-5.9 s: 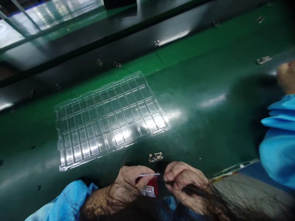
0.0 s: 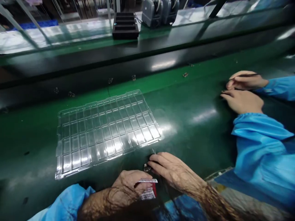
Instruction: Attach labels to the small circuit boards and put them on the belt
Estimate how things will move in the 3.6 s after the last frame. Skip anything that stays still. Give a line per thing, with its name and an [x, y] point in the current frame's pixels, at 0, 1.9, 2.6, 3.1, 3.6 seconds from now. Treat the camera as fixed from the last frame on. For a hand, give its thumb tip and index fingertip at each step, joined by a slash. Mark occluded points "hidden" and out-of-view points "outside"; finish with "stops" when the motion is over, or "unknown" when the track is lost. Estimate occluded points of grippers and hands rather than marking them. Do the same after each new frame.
red and white label sheet: [148, 188] [156, 192] [154, 182] stops
black tweezers: [159, 160] [188, 173] [182, 173] stops
left hand: [151, 185]/[153, 182] [148, 197]/[156, 189] [150, 184]/[153, 180] [149, 193]/[153, 182] [149, 190]/[152, 182]
right hand: [153, 167]/[147, 165] [165, 170]/[172, 174] [160, 168]/[164, 172] stops

